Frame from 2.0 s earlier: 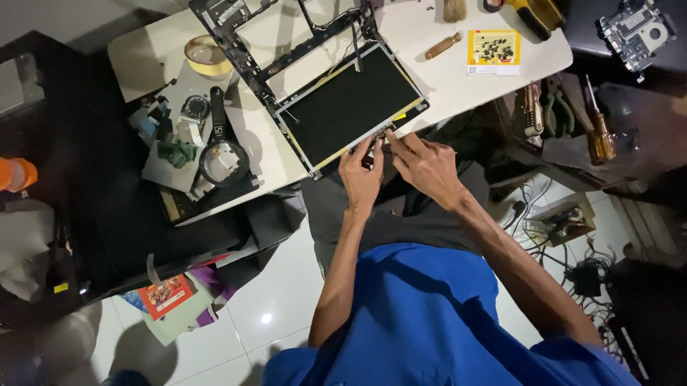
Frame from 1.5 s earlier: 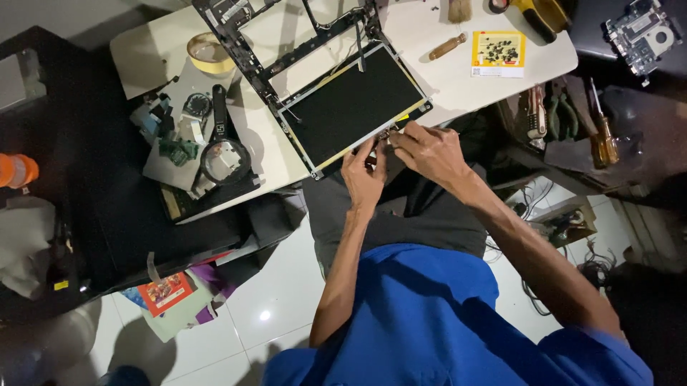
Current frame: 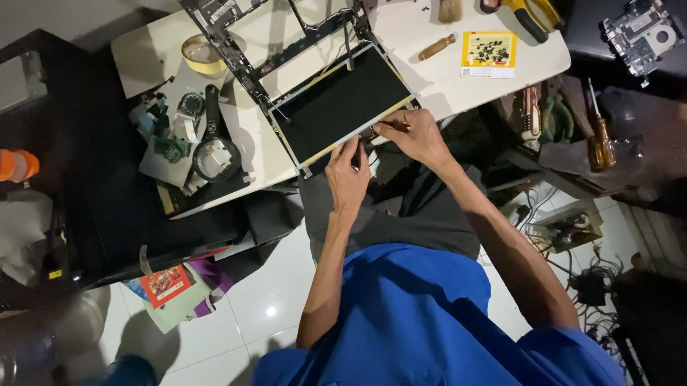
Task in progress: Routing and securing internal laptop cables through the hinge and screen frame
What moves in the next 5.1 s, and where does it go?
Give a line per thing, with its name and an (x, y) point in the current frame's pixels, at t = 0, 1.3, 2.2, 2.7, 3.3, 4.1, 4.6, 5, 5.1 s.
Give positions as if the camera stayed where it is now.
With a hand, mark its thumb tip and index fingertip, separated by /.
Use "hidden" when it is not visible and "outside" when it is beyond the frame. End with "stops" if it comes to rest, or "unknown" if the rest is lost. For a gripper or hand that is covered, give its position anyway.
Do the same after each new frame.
small thin metal screwdriver: (399, 124) (392, 126) (390, 130) (389, 129) (393, 117) (389, 114) stops
right hand: (381, 124)/(380, 129) (373, 131)/(372, 129) (371, 134)/(371, 132) (375, 132)/(378, 129) (382, 125)/(384, 123) (373, 121)/(401, 132) (372, 120)/(395, 135) (370, 126)/(387, 123) (371, 125)/(387, 124)

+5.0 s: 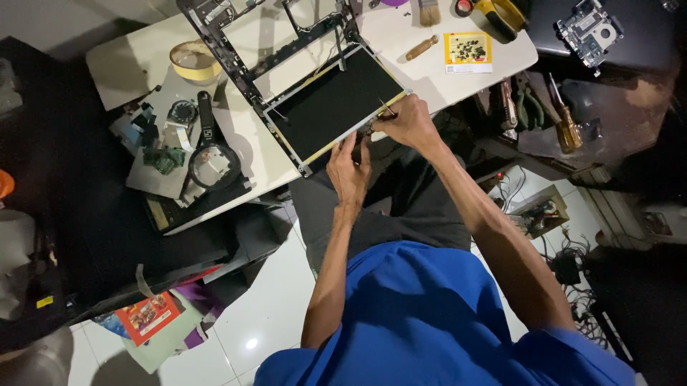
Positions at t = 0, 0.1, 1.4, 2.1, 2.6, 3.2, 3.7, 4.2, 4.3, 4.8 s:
small thin metal screwdriver: (386, 107) (387, 108) (382, 123) stops
right hand: (367, 123)/(382, 119) (368, 122)/(382, 121) (381, 129)/(395, 137) (374, 130)/(384, 130) (378, 131)/(385, 131) (375, 130)/(391, 131) (379, 129)/(386, 129) stops

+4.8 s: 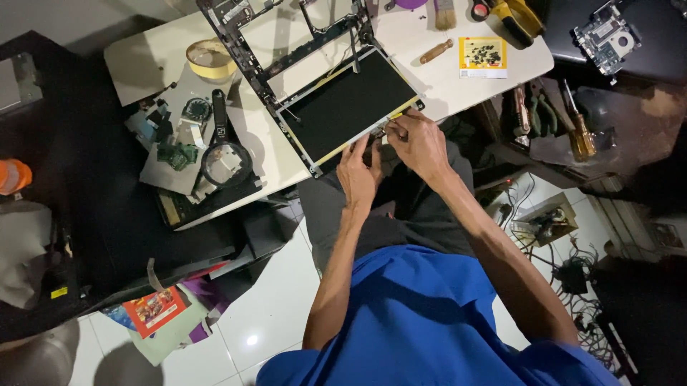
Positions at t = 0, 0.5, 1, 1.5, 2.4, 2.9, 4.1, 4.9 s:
left hand: (372, 144)/(368, 123) (376, 144)/(370, 126) (374, 144)/(370, 125) (374, 148)/(368, 125) (373, 142)/(367, 124) (379, 140)/(372, 120) (382, 132)/(378, 127) (381, 133)/(377, 126)
right hand: (391, 132)/(399, 137) (389, 133)/(394, 132) (386, 133)/(394, 133) (387, 135)/(392, 135) (391, 133)/(395, 128) (406, 117)/(401, 120) (405, 116)/(389, 117) (400, 119)/(395, 118)

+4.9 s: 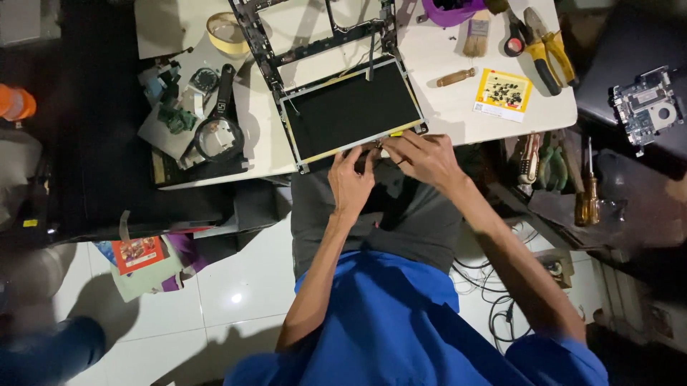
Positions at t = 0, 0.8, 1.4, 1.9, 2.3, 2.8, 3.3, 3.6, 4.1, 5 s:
right hand: (392, 143)/(386, 141) (388, 147)/(387, 148) (388, 144)/(394, 155) (390, 146)/(392, 146) (386, 145)/(391, 142) (389, 148)/(386, 148) stops

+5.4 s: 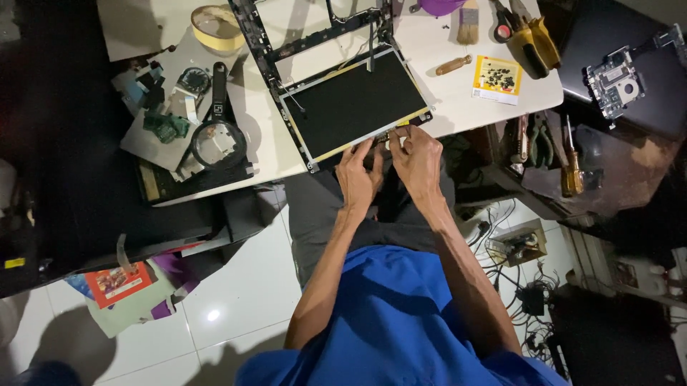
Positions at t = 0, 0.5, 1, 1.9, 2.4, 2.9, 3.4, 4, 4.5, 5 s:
disassembled laptop with screen and frame: (336, 72) (336, 72) (336, 72) (339, 70) (360, 74) (365, 75) (363, 74) (354, 74) (351, 73) (350, 70)
small thin metal screwdriver: (405, 138) (406, 136) (409, 130) (416, 137) (421, 141) (417, 139) (412, 136) (415, 123) stops
left hand: (380, 150)/(371, 135) (378, 150)/(371, 134) (378, 146)/(373, 129) (372, 147)/(371, 136) (381, 148)/(383, 141) (383, 143)/(381, 138) (384, 136)/(377, 136) (385, 135)/(375, 139) (373, 154)/(380, 135) (377, 154)/(380, 131)
right hand: (394, 134)/(395, 137) (393, 136)/(395, 139) (393, 137)/(392, 136) (427, 154)/(419, 137) (411, 135)/(416, 148) (407, 139)/(406, 137) (400, 142)/(399, 136) (401, 136)/(401, 133) (398, 131)/(403, 138) (395, 130)/(406, 140)

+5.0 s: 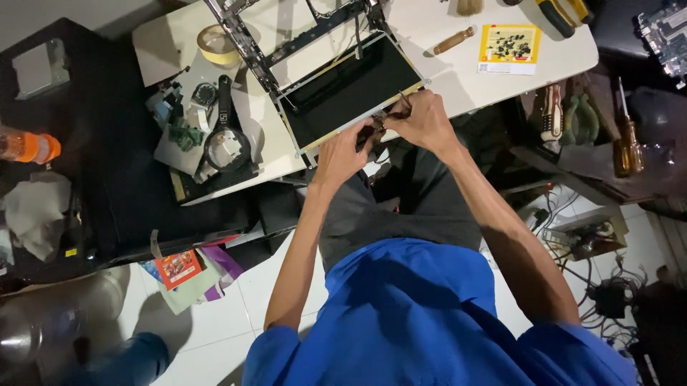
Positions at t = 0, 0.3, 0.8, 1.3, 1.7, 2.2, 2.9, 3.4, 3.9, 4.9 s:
disassembled laptop with screen and frame: (331, 66) (331, 66) (332, 67) (327, 66) (325, 69) (322, 70) (321, 70) (318, 68) (317, 70) (317, 76)
small thin metal screwdriver: (405, 102) (403, 102) (402, 108) (397, 110) (395, 114) (388, 117) (387, 119) (385, 127) (373, 128) (372, 143)
left hand: (373, 142)/(374, 119) (367, 143)/(371, 121) (369, 144)/(372, 117) (367, 143)/(371, 115) (366, 142)/(368, 114) (359, 148)/(364, 120) (370, 142)/(365, 113) (366, 137)/(366, 122) (369, 141)/(365, 126) (361, 142)/(372, 126)
right hand: (384, 116)/(396, 124) (383, 117)/(399, 127) (381, 116)/(407, 125) (386, 123)/(389, 121) (386, 127)/(389, 125) (382, 123)/(394, 131) (384, 124)/(394, 134) (377, 126)/(385, 132) (385, 134)/(381, 129) (370, 147)/(371, 140)

